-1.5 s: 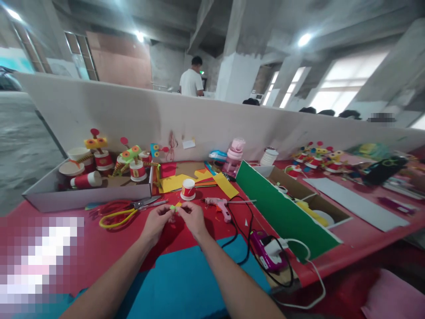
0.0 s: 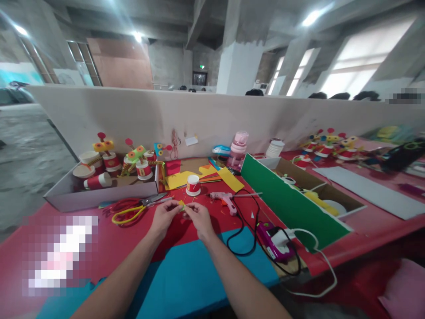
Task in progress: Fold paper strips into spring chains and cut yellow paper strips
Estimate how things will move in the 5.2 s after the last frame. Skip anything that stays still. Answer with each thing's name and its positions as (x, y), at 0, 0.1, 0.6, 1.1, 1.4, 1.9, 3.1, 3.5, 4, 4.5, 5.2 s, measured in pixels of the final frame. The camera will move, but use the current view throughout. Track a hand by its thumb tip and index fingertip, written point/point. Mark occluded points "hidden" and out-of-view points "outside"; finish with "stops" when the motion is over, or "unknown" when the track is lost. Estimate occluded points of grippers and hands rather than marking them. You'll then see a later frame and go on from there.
yellow and green folded paper spring: (182, 206) (183, 205) (188, 207) (188, 207) (188, 203) (182, 204) (179, 204) (178, 204) (175, 202) (169, 200) (169, 200)
pink hot glue gun: (225, 198) (225, 198) (225, 198) (225, 198) (225, 198) (225, 198) (224, 198) (222, 194) (195, 189) (192, 197) (191, 198)
left hand: (183, 206)/(181, 206) (183, 206)/(182, 206) (185, 209)/(189, 206) (184, 211)/(190, 207) (180, 200)/(182, 200) (184, 206)/(183, 208) (181, 206)/(179, 207) (180, 206)/(177, 207) (177, 204)/(175, 206) (171, 200)/(169, 204) (172, 201)/(169, 204)
right hand: (184, 206)/(184, 207) (185, 206)/(185, 207) (190, 207)/(188, 208) (189, 203)/(188, 207) (191, 201)/(190, 201) (185, 204)/(184, 204) (227, 201)/(229, 199) (227, 202)/(229, 200) (197, 197)/(196, 197) (192, 206)/(192, 199) (193, 208)/(192, 199)

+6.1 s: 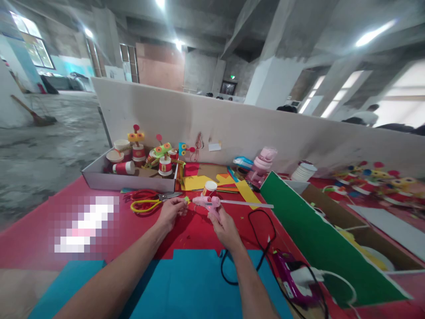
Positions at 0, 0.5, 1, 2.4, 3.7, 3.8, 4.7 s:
yellow and green folded paper spring: (187, 200) (186, 200) (189, 200) (195, 204) (199, 207) stops
pink hot glue gun: (209, 203) (211, 203) (233, 200) (230, 212) stops
left hand: (189, 201)/(186, 203) (189, 201)/(186, 203) (189, 202)/(187, 203) (196, 206)/(193, 207) (198, 210)/(200, 205) (197, 210)/(201, 205) (195, 204)/(198, 202)
right hand: (210, 213)/(210, 200) (211, 213)/(210, 203) (229, 207)/(231, 209) (197, 206)/(198, 204) (200, 207)/(201, 207) (201, 207)/(202, 208) (200, 207)/(201, 204)

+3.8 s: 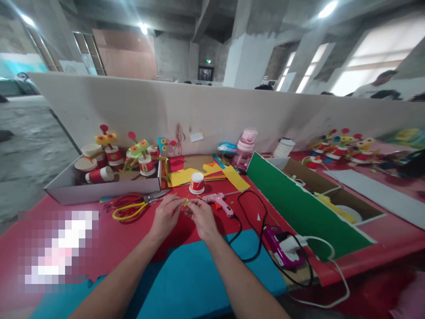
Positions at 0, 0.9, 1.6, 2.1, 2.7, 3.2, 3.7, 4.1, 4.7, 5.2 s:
yellow and green folded paper spring: (186, 202) (186, 201) (181, 207) (185, 201) (182, 202) (184, 202) (179, 200) (178, 201) (176, 198) (174, 198)
pink hot glue gun: (219, 200) (219, 200) (219, 200) (219, 200) (219, 200) (219, 200) (216, 200) (219, 190) (202, 189) (195, 196)
left hand: (184, 206)/(188, 200) (180, 200)/(183, 197) (182, 207)/(181, 207) (185, 203)/(182, 202) (185, 207)/(182, 205) (184, 205)/(183, 205) (180, 203)/(178, 201) (179, 202)/(178, 202) (177, 200)/(175, 199) (176, 200)/(173, 200)
right hand: (187, 202)/(189, 202) (186, 202)/(187, 199) (183, 208)/(185, 197) (186, 201)/(188, 200) (185, 206)/(187, 200) (185, 204)/(186, 203) (226, 211)/(226, 209) (224, 204)/(226, 197) (203, 197)/(201, 196) (199, 205)/(198, 195)

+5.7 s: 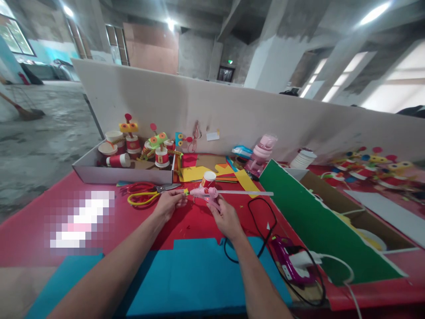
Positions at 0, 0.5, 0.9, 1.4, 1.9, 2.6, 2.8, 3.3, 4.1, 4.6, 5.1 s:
pink hot glue gun: (207, 193) (206, 193) (206, 193) (206, 193) (206, 193) (206, 194) (206, 194) (210, 193) (235, 196) (229, 199) (236, 201)
right hand: (210, 204)/(209, 195) (209, 204)/(208, 193) (209, 203)/(208, 192) (210, 203)/(208, 192) (209, 204)/(208, 193) (210, 203)/(209, 192) (209, 204)/(209, 193) (212, 202)/(211, 195) (237, 201)/(239, 208) (224, 192)/(225, 193) (195, 197)/(194, 191)

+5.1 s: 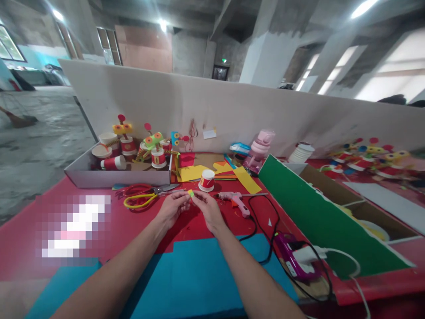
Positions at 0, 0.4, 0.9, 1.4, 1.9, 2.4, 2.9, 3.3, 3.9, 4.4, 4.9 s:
left hand: (191, 196)/(190, 194) (193, 197)/(191, 195) (195, 197)/(192, 195) (194, 197)/(192, 194) (193, 197)/(192, 194) (192, 200)/(197, 197) (194, 203)/(198, 198) (191, 198)/(197, 194) (194, 199)/(194, 196) (194, 198)/(193, 199) (190, 193)/(189, 196)
right hand: (194, 197)/(193, 191) (194, 197)/(195, 195) (195, 196)/(195, 195) (195, 196)/(197, 196) (194, 197)/(196, 197) (197, 198)/(197, 199) (199, 196)/(200, 198) (198, 195)/(200, 198) (197, 196)/(196, 196) (196, 197)/(195, 201) (194, 199)/(194, 188)

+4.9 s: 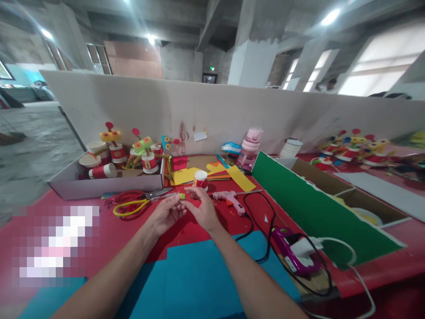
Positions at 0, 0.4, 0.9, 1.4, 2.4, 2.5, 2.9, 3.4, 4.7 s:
right hand: (185, 200)/(184, 189) (189, 197)/(187, 192) (189, 197)/(188, 193) (191, 194)/(191, 191) (186, 201)/(186, 204) (188, 197)/(188, 198) (186, 201)/(186, 195) (191, 194)/(190, 193) (196, 189)/(191, 194)

